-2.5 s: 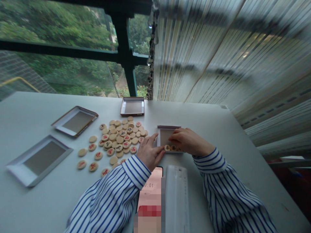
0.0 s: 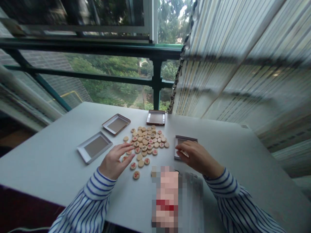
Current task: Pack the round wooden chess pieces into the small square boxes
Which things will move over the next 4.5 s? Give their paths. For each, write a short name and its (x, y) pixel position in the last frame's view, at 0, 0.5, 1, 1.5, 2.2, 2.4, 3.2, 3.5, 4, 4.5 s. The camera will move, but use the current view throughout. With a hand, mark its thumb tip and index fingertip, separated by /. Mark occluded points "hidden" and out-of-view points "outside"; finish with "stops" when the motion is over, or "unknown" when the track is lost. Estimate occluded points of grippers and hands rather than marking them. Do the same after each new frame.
round wooden chess piece with dark character: (154, 173) (154, 173) (152, 173) (152, 174) (149, 163) (149, 163) (153, 162) (154, 162) (154, 162) hidden
left hand: (134, 154)/(134, 147) (135, 175)/(137, 169) (134, 166)/(135, 162) (136, 167)/(138, 161) (150, 168)/(150, 160) (150, 167)/(150, 160) (139, 164)/(139, 159) (140, 165)/(141, 159) (140, 166)/(142, 161) (142, 169)/(142, 163)
right hand: (179, 152)/(176, 150) (159, 173)/(159, 170) (154, 171)/(158, 170) (153, 174)/(156, 173) (151, 164)/(149, 164) (151, 162)/(149, 164) (154, 163)/(153, 162) (154, 162)/(155, 161) (154, 161)/(155, 157) (153, 160)/(154, 157)

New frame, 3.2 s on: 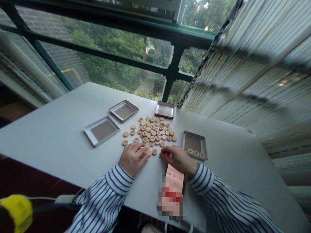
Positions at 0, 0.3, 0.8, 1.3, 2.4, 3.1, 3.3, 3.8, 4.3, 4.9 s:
round wooden chess piece with dark character: (149, 153) (149, 153) hidden hidden (150, 152) (148, 150) (148, 151) (150, 154) (158, 154) (171, 150)
left hand: (147, 154)/(148, 149) (148, 155)/(149, 150) (148, 155)/(150, 151) (150, 158)/(150, 153) (149, 157)/(153, 152) (146, 149)/(148, 148) (146, 149)/(148, 151) (150, 151)/(151, 156) (157, 153)/(158, 151) (170, 148)/(170, 145)
right hand: (163, 155)/(161, 154) (162, 154)/(163, 153) (163, 153)/(163, 150) (162, 152)/(162, 149) (163, 152)/(161, 150) (161, 153)/(158, 150) (159, 153)/(156, 150) (154, 159)/(151, 153) (160, 160)/(160, 153) (174, 156)/(173, 150)

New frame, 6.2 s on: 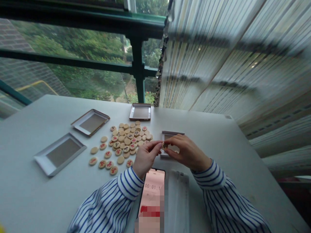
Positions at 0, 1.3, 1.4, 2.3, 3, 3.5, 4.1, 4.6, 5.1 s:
left hand: (162, 145)/(164, 143) (161, 155)/(165, 149) (161, 155)/(164, 149) (161, 155)/(165, 149) (161, 155)/(165, 151) (161, 156)/(163, 150) stops
right hand: (167, 151)/(164, 145) (166, 149)/(166, 147) (166, 149)/(167, 148) (166, 151)/(167, 151) (164, 150)/(165, 151) (165, 151)/(164, 152) (165, 151)/(164, 152) (165, 151)/(165, 152) (172, 148)/(173, 151)

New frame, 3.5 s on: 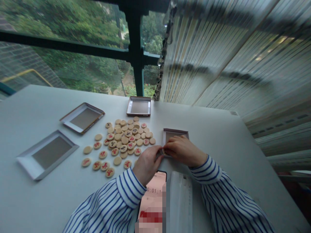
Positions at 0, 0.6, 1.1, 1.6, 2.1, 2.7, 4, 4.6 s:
left hand: (161, 156)/(164, 150) (162, 156)/(163, 151) (161, 156)/(163, 151) (162, 156)/(163, 150) (162, 156)/(163, 150) (141, 141)/(139, 134) (92, 153)/(95, 147) (110, 149)/(113, 142)
right hand: (166, 151)/(165, 151) (167, 151)/(165, 152) (167, 151)/(166, 151) (174, 148)/(175, 151) (175, 149)/(176, 152) (182, 135)/(178, 134) (131, 155)/(131, 152) (121, 155)/(123, 153)

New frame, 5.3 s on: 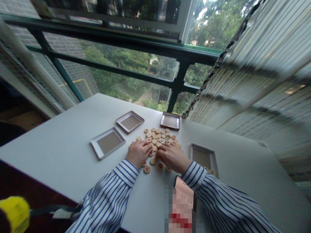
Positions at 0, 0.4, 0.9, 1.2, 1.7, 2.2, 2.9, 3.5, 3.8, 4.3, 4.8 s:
left hand: (152, 149)/(152, 147) (151, 148)/(152, 146) (130, 154)/(128, 151) (124, 155)/(124, 153) (125, 155)/(125, 152) (147, 149)/(148, 145) (161, 147)/(163, 146) (160, 146)/(161, 146) (146, 137)/(146, 134) (142, 133)/(141, 129) (143, 128)/(142, 127)
right hand: (158, 157)/(159, 156) (158, 157)/(160, 156) (155, 157)/(157, 157) (148, 158)/(150, 158) (148, 159)/(151, 159) (167, 148)/(167, 148) (174, 141)/(174, 140) (180, 138)/(180, 139) (180, 137)/(181, 138) (175, 137)/(176, 138) (159, 136)/(159, 136)

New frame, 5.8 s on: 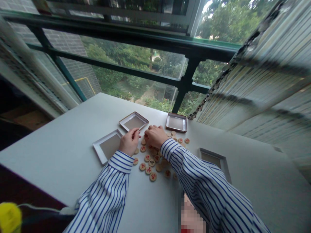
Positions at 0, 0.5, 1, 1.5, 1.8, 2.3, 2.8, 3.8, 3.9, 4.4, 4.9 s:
left hand: (138, 132)/(140, 129) (149, 138)/(150, 136) (155, 145)/(155, 144) (172, 162)/(173, 159) (178, 161)/(178, 161) (187, 166)/(187, 163) (168, 152)/(169, 150) (188, 157)/(189, 151) (190, 159)/(190, 151) (190, 159)/(189, 154) (184, 153)/(186, 150)
right hand: (146, 136)/(147, 137) (167, 136)/(164, 135) (175, 147)/(173, 145) (182, 152)/(180, 149) (187, 150)/(185, 147) (196, 154)/(193, 150) (188, 163)/(186, 160) (195, 157)/(193, 156) (197, 157)/(193, 156) (194, 157)/(191, 156) (192, 159)/(191, 159)

